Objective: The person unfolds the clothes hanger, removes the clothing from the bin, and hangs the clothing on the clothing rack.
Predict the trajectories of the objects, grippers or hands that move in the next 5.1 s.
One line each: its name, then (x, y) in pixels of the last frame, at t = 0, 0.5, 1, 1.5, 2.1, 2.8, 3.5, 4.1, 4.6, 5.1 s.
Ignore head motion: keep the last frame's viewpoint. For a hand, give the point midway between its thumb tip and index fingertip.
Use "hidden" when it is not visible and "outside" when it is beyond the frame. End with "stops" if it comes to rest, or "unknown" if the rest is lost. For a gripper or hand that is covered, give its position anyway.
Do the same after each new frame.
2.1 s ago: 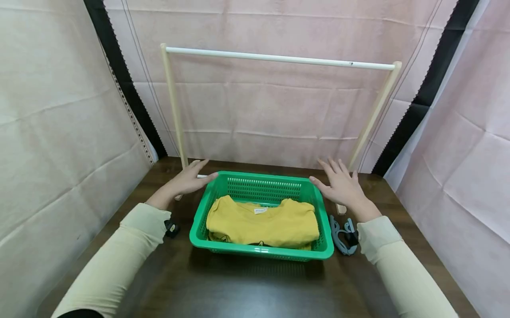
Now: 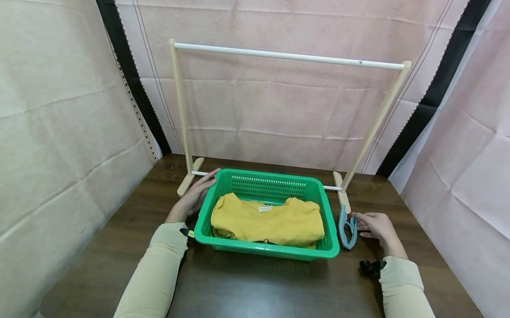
light blue folding clothes hanger: (347, 242) (347, 243) (347, 240) (348, 216) (316, 197) (295, 194) (296, 195) (295, 195) (290, 197) (281, 203)
left hand: (215, 175) (215, 175) (215, 175) (215, 175) (215, 175) (215, 174) (215, 174) (202, 149) (257, 155) (273, 165)
right hand: (351, 217) (351, 215) (354, 210) (363, 190) (333, 167) (311, 161) (311, 161) (311, 160) (306, 158) (293, 162)

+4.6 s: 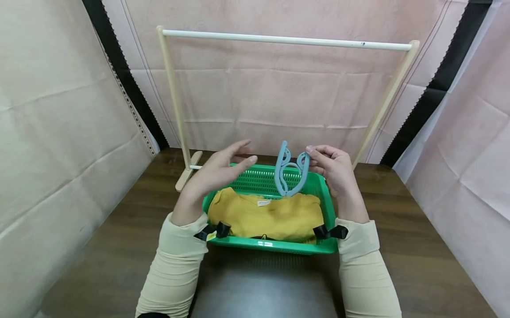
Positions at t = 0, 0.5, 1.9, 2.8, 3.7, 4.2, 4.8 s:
light blue folding clothes hanger: (288, 193) (278, 200) (274, 195) (279, 185) (281, 180) (279, 180) (283, 169)
left hand: (252, 149) (270, 159) (256, 158) (248, 153) (247, 154) (245, 151) (241, 150)
right hand: (305, 151) (291, 156) (294, 159) (305, 150) (310, 148) (309, 150) (317, 143)

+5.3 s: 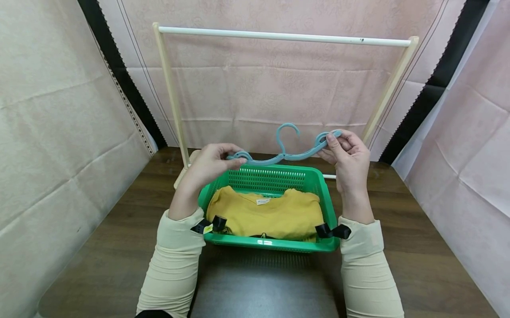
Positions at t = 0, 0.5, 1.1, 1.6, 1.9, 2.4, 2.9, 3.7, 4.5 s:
light blue folding clothes hanger: (284, 155) (279, 154) (275, 135) (276, 132) (276, 130) (283, 148) (283, 150) (296, 154) (309, 149)
left hand: (245, 162) (241, 164) (239, 154) (240, 151) (241, 149) (246, 159) (245, 162) (256, 165) (261, 182)
right hand: (327, 135) (324, 140) (315, 148) (313, 149) (314, 148) (302, 161) (302, 162) (287, 155) (305, 144)

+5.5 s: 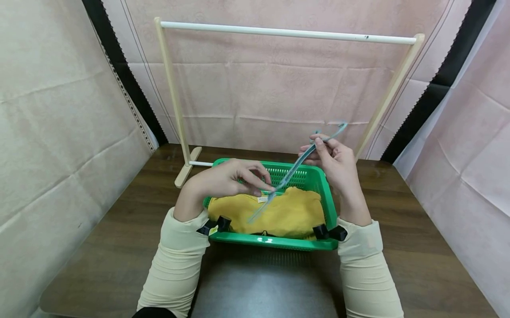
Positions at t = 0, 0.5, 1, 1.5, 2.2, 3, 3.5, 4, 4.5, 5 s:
light blue folding clothes hanger: (312, 148) (315, 141) (289, 162) (280, 158) (284, 160) (290, 155) (283, 161) (283, 165) (257, 135) (265, 136)
left hand: (264, 194) (256, 151) (255, 143) (245, 153) (240, 146) (228, 149) (238, 153) (254, 160) (230, 146) (236, 149)
right hand: (310, 138) (308, 138) (286, 165) (289, 172) (287, 179) (291, 171) (286, 170) (287, 179) (329, 154) (340, 137)

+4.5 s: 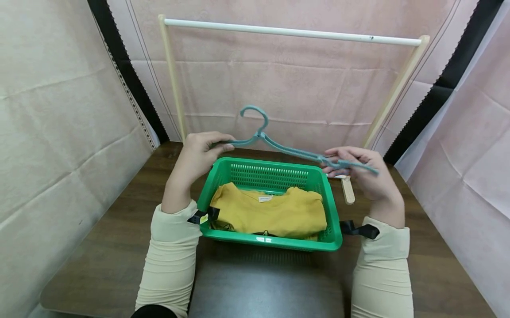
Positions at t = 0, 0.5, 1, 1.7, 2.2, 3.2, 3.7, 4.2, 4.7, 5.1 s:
light blue folding clothes hanger: (260, 134) (267, 136) (293, 160) (326, 162) (325, 164) (322, 164) (324, 156) (329, 153) (322, 161) (325, 162)
yellow printed T-shirt: (268, 214) (268, 214) (268, 214) (268, 214) (268, 214) (267, 211) (265, 203) stops
left hand: (233, 145) (238, 148) (261, 167) (237, 169) (228, 185) (235, 173) (241, 159) (240, 155) (246, 148) (248, 150)
right hand: (332, 155) (344, 138) (286, 163) (320, 166) (321, 168) (319, 169) (320, 159) (325, 158) (318, 166) (321, 169)

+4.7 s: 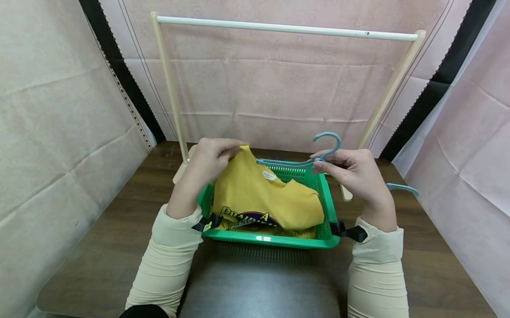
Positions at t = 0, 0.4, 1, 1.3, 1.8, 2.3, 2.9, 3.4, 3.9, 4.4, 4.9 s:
light blue folding clothes hanger: (319, 159) (322, 160) (317, 154) (326, 150) (326, 152) (303, 156) (312, 154) (289, 162) (294, 156) (283, 157) (278, 156)
left hand: (242, 147) (245, 149) (242, 158) (238, 144) (241, 150) (262, 157) (250, 156) (271, 158) (263, 162) (269, 166) (268, 167)
right hand: (315, 164) (318, 167) (312, 158) (319, 153) (318, 154) (296, 161) (305, 156) (282, 162) (287, 158) (277, 158) (277, 160)

